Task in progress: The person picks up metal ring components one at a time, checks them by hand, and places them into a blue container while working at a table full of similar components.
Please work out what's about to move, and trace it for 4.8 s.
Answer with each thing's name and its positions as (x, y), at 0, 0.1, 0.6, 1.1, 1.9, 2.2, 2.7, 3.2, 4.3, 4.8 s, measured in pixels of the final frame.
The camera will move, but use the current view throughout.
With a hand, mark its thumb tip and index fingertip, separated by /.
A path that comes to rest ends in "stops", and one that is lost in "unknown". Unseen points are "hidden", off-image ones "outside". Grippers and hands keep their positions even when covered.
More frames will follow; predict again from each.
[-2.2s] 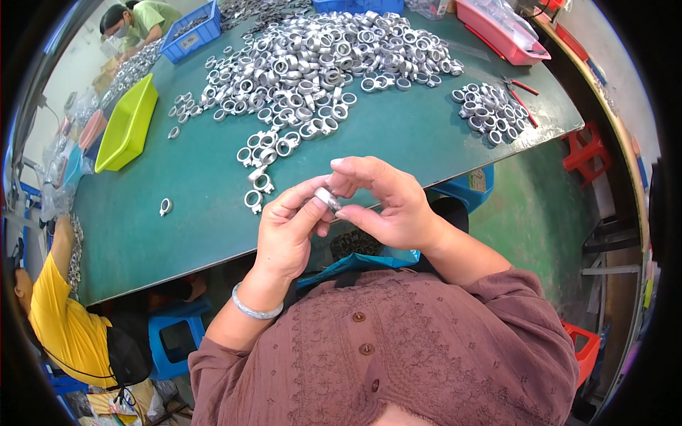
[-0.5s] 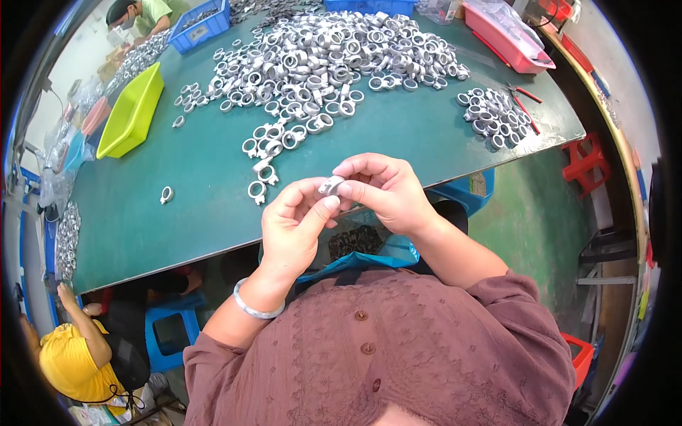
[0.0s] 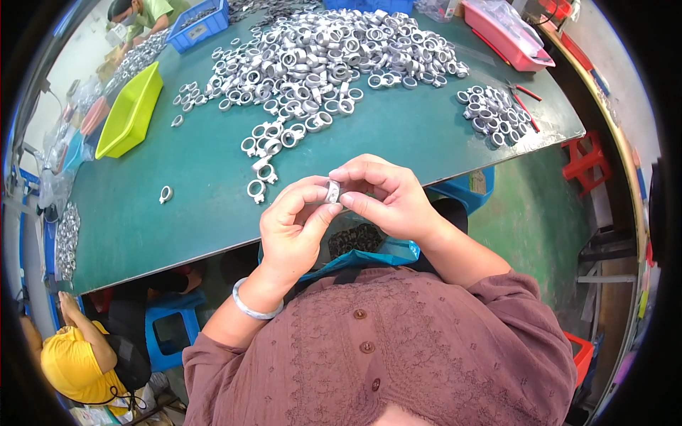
silver metal ring clamp: (332, 192) (333, 193) (328, 193) (334, 196) (333, 199) (317, 201) (306, 215) (304, 215) (307, 226) (309, 228)
silver metal ring clamp: (324, 118) (324, 118) (324, 118) (324, 118) (324, 118) (324, 118) (317, 128) (307, 177) (321, 185) (323, 186)
left hand: (334, 209)/(331, 196) (335, 209)/(331, 193) (337, 206)/(318, 173) (342, 212)/(328, 184) (342, 216)/(316, 165) (327, 211)/(314, 172) (301, 188)/(312, 175) (303, 178)/(316, 171) (311, 188)/(313, 181) (315, 195)/(310, 166)
right hand: (346, 196)/(336, 178) (346, 200)/(337, 177) (351, 198)/(338, 184) (353, 196)/(338, 183) (354, 204)/(340, 173) (348, 176)/(334, 155) (327, 138)/(328, 130) (322, 187)/(318, 182) (336, 184)/(324, 180) (346, 187)/(333, 173)

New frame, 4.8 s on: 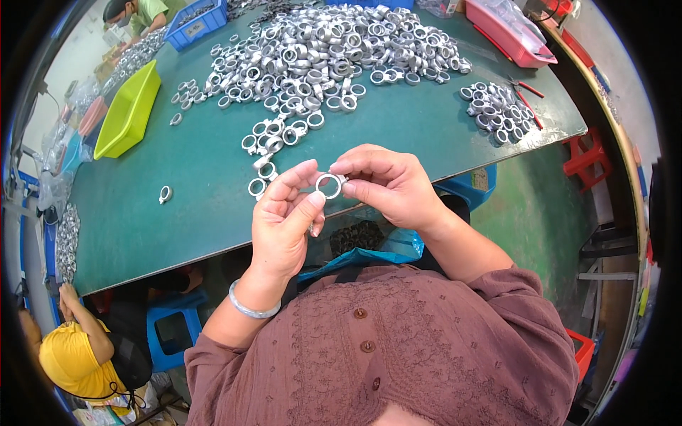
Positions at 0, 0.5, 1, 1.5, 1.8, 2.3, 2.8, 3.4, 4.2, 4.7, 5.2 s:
silver metal ring clamp: (328, 186) (341, 233) hidden hidden hidden hidden hidden hidden hidden hidden hidden
silver metal ring clamp: (290, 136) (290, 136) (293, 140) (311, 190) (315, 191) (323, 190) (333, 193) (466, 115) hidden hidden hidden
bunch of silver metal rings: hidden hidden hidden hidden hidden hidden hidden (423, 58) (405, 59) (404, 67) (355, 95)
left hand: (318, 194)/(313, 164) (341, 240)/(353, 226) (344, 254)/(352, 235) (301, 190)/(310, 185) (309, 195)/(318, 191) (310, 196)/(326, 190) (316, 194)/(329, 191) (315, 209)/(322, 197) (294, 207)/(298, 191) (304, 184)/(286, 133) (313, 183)/(295, 131)
right hand: (349, 186)/(337, 172) (343, 155)/(336, 146) (310, 142)/(307, 130) (332, 189)/(322, 179) (334, 189)/(322, 179) (336, 175)/(319, 172) (342, 171)/(324, 172) (466, 108)/(465, 101) (385, 59)/(391, 43) (392, 45)/(412, 37) (351, 76)/(364, 61)

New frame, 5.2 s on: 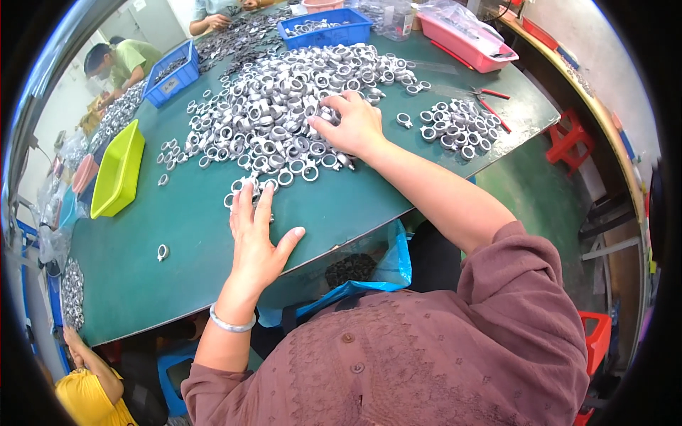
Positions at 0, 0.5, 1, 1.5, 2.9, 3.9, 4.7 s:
bunch of silver metal rings: (318, 144) (281, 193) stops
silver metal ring clamp: hidden hidden (322, 201) (307, 219) (308, 228) stops
left hand: (292, 231)/(268, 187) (296, 229)/(256, 185) (277, 224)/(260, 198) (298, 226)/(306, 215) (289, 230)/(314, 227) (296, 233)/(315, 221) (314, 241)/(303, 215)
right hand: (313, 124)/(325, 106) (269, 171)/(270, 147) (337, 210)/(334, 193) (321, 219)/(316, 214) (311, 210)/(300, 210) (320, 215)/(300, 203) (328, 222)/(312, 213)

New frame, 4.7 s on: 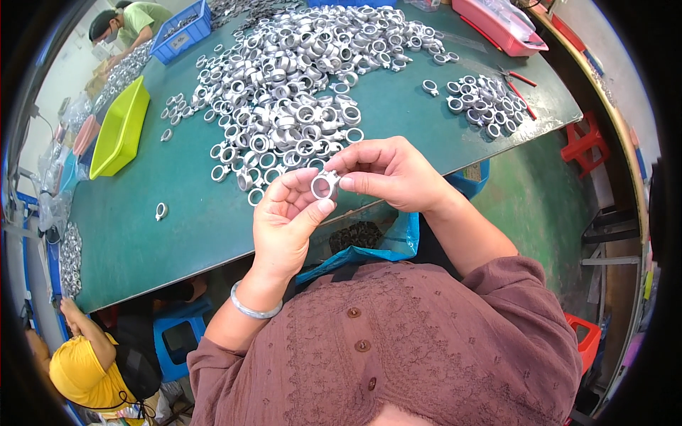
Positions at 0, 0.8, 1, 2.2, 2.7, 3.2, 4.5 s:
silver metal ring clamp: (322, 187) (332, 183) (333, 181) (334, 183) (333, 184) (324, 167) (326, 162)
left hand: (328, 203)/(318, 173) (332, 205)/(323, 169) (332, 201)/(324, 168) (329, 198)/(319, 168) (313, 185)/(336, 178) (310, 175)/(327, 168) (314, 171)/(325, 163)
right hand: (346, 183)/(329, 171) (347, 172)/(333, 165) (346, 167)/(331, 163) (346, 169)/(331, 163) (338, 161)/(340, 172) (337, 148)/(324, 155) (334, 158)/(322, 150)

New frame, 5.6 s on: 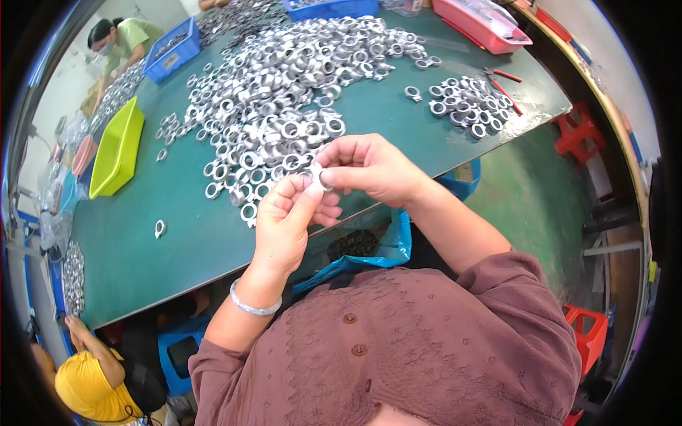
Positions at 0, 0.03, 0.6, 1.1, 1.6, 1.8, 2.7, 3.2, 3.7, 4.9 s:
silver metal ring clamp: (321, 179) (322, 178) (462, 89) hidden hidden hidden hidden hidden hidden hidden
silver metal ring clamp: (411, 93) (411, 93) (411, 93) (410, 93) (385, 74) (374, 92) (307, 183) (308, 186) (312, 192) (310, 195)
left hand: (313, 184)/(321, 183) (314, 185)/(321, 185) (315, 199)/(321, 191) (313, 206)/(316, 194) (312, 206)/(315, 193) (311, 207)/(315, 193) (310, 196)/(309, 171) (313, 198)/(309, 173) (318, 204)/(308, 178) (314, 208)/(305, 176)
right hand: (330, 176)/(317, 166) (329, 177)/(318, 168) (464, 86)/(462, 85) (417, 105)/(412, 100) (397, 83)/(388, 76) (384, 96)/(378, 92) (320, 193)/(321, 195) (324, 196)/(323, 198) (332, 189)/(320, 180) (345, 182)/(329, 160)

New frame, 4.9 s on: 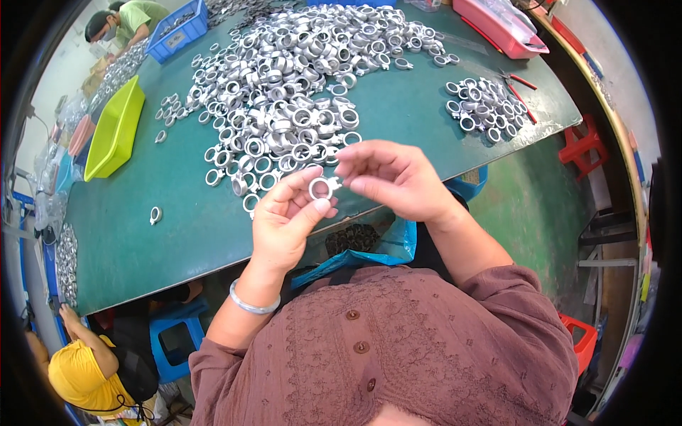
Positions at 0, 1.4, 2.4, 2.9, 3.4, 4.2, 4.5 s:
silver metal ring clamp: (321, 190) (306, 211) (303, 215) (294, 216) (299, 216) (303, 224) (329, 254)
silver metal ring clamp: (352, 138) (329, 187) (327, 198) (333, 193) (334, 197) (333, 204) (350, 241)
left hand: (322, 203)/(314, 168) (337, 198)/(331, 168) (337, 207)/(331, 174) (329, 203)/(333, 183) (333, 207)/(326, 181) (337, 218)/(323, 179) (347, 251)/(355, 231)
right hand: (357, 177)/(342, 153) (349, 193)/(342, 186) (347, 196)/(333, 183) (352, 184)/(341, 178) (354, 196)/(342, 185) (357, 205)/(350, 196) (358, 172)/(352, 164)

